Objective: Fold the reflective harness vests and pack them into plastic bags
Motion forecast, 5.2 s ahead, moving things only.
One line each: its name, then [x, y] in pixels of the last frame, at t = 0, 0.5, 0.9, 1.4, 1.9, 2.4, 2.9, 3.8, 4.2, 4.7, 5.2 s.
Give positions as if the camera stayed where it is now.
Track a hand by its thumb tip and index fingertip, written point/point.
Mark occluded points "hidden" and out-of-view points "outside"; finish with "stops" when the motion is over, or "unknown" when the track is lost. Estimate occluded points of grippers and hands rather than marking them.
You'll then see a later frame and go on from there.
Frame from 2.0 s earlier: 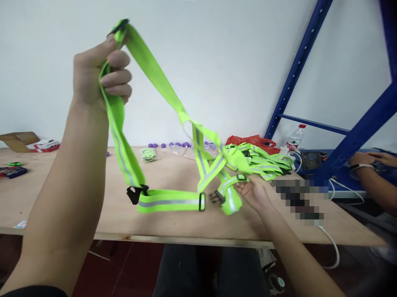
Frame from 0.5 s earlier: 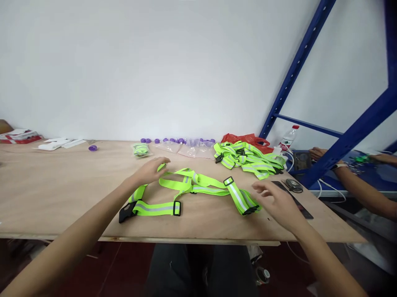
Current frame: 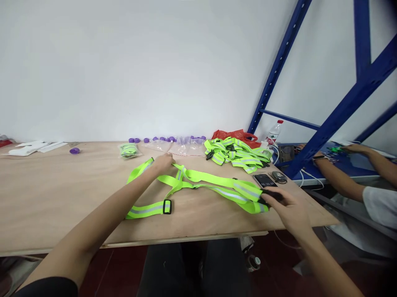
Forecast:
neon green reflective harness vest: [187, 184] [188, 172] [182, 172] [178, 172] [181, 180] [183, 180] [178, 182] [178, 181] [184, 176] [190, 181] [216, 189]
left hand: [174, 167]/[174, 168] [165, 149]/[166, 145] [218, 191]/[221, 184] [229, 202]/[229, 199] [213, 215]/[215, 207] [149, 204]/[161, 197] [168, 184]/[161, 189] [177, 174]/[173, 170] [160, 174]/[168, 169] [160, 170]/[159, 174] [157, 166]/[162, 170]
right hand: [259, 194]/[261, 191] [259, 205]/[258, 200] [246, 194]/[244, 189] [239, 189]/[242, 186] [254, 180]/[258, 178] [238, 179]/[238, 177] [199, 176]/[192, 173] [200, 158]/[202, 164] [205, 151]/[208, 157] [208, 162]/[209, 155] [233, 136]/[227, 132]

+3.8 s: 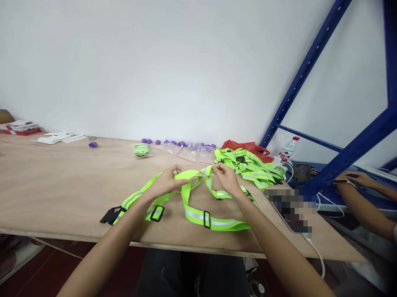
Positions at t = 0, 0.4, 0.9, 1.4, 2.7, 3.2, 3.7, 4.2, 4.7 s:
neon green reflective harness vest: [188, 186] [194, 182] [201, 188] [227, 200] [200, 209] [207, 198] [216, 158] [212, 164] [197, 186]
left hand: [189, 179]/[184, 175] [172, 176]/[180, 173] [175, 173]/[172, 177] [175, 169]/[177, 174] [215, 146]/[202, 162] [191, 123]/[194, 132] [136, 102]/[128, 91] [115, 114]/[109, 111] [156, 156]/[153, 157]
right hand: [212, 166]/[213, 172] [218, 160]/[220, 166] [220, 171]/[221, 165] [249, 148]/[242, 143] [209, 167]/[203, 141] [241, 141]/[241, 127] [247, 144]/[243, 140] [242, 155]/[238, 155] [218, 169]/[219, 164]

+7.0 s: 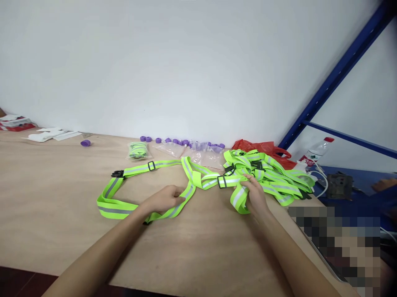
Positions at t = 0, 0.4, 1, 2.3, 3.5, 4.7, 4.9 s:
neon green reflective harness vest: [194, 183] [195, 189] [194, 190] [197, 191] [195, 184] [202, 194] [200, 194]
left hand: [186, 201]/[180, 204] [172, 221]/[157, 219] [190, 199]/[180, 201] [177, 180]/[180, 174] [186, 187]/[195, 176] [192, 201]/[186, 201] [189, 189]/[193, 194]
right hand: [240, 180]/[242, 176] [239, 184]/[238, 182] [240, 184]/[237, 186] [278, 242]/[275, 224] [215, 184]/[214, 187] [233, 174]/[236, 180] [227, 175]/[228, 180]

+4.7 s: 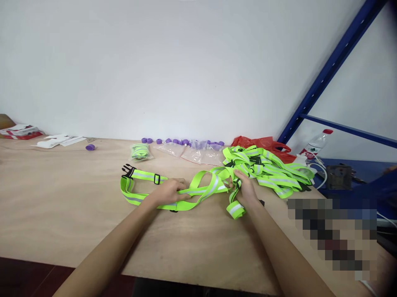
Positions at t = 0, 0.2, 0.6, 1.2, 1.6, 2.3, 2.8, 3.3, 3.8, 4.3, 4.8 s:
neon green reflective harness vest: [202, 190] [200, 190] [201, 194] [202, 190] [202, 189] [198, 199] [194, 196] [195, 193] [200, 190] [195, 165] [203, 189]
left hand: [192, 197]/[187, 197] [189, 185]/[193, 190] [181, 173]/[187, 180] [179, 171]/[176, 180] [178, 171]/[179, 175] [200, 187]/[195, 195] [192, 182]/[195, 183] [193, 181]/[192, 174] [198, 173]/[200, 167] [207, 127]/[201, 131] [200, 162]/[205, 158]
right hand: [231, 169]/[234, 175] [225, 171]/[227, 176] [214, 181]/[212, 184] [211, 190]/[203, 183] [216, 183]/[216, 169] [205, 199]/[201, 172] [219, 176]/[214, 170] [212, 181]/[215, 186] [216, 170]/[217, 176] [227, 139]/[220, 154] [199, 163]/[195, 159]

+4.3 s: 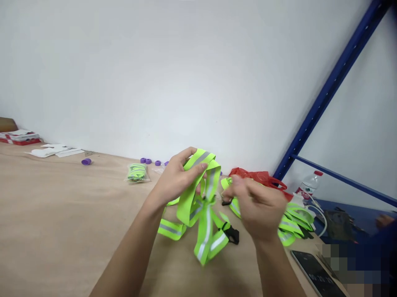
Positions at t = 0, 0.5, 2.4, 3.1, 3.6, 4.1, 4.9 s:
neon green reflective harness vest: [198, 202] [203, 229] [187, 184] [195, 197] [217, 201] [209, 187] [184, 216]
left hand: [213, 166]/[206, 167] [201, 196]/[207, 193] [149, 138]/[152, 138] [161, 152]/[161, 146] [165, 184]/[180, 157] [145, 152]/[134, 127] [174, 151]/[179, 148]
right hand: [231, 179]/[223, 193] [201, 198]/[197, 192] [255, 176]/[251, 170] [270, 165]/[275, 172] [332, 172]/[329, 186] [319, 165]/[319, 181] [216, 206]/[219, 208]

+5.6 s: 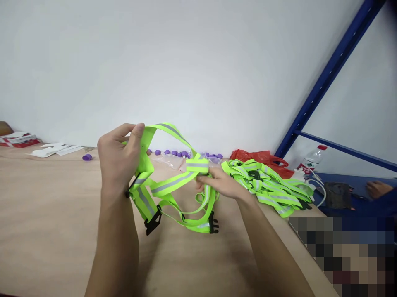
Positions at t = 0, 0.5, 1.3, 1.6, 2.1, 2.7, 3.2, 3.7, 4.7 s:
neon green reflective harness vest: [180, 183] [198, 179] [209, 181] [209, 182] [207, 174] [209, 172] [222, 185] [231, 193] [220, 195]
left hand: [146, 124]/[149, 135] [168, 140]/[165, 142] [177, 150]/[177, 149] [179, 152]/[175, 155] [163, 146]/[161, 141] [152, 151]/[156, 141] [179, 174]/[183, 171] [224, 182]/[228, 185] [197, 153]/[196, 147]
right hand: [197, 178]/[198, 181] [234, 147]/[228, 167] [259, 139]/[240, 150] [246, 144]/[242, 147] [252, 143]/[257, 150] [284, 136]/[261, 146] [277, 136]/[254, 142] [295, 129]/[252, 147] [239, 158]/[238, 156]

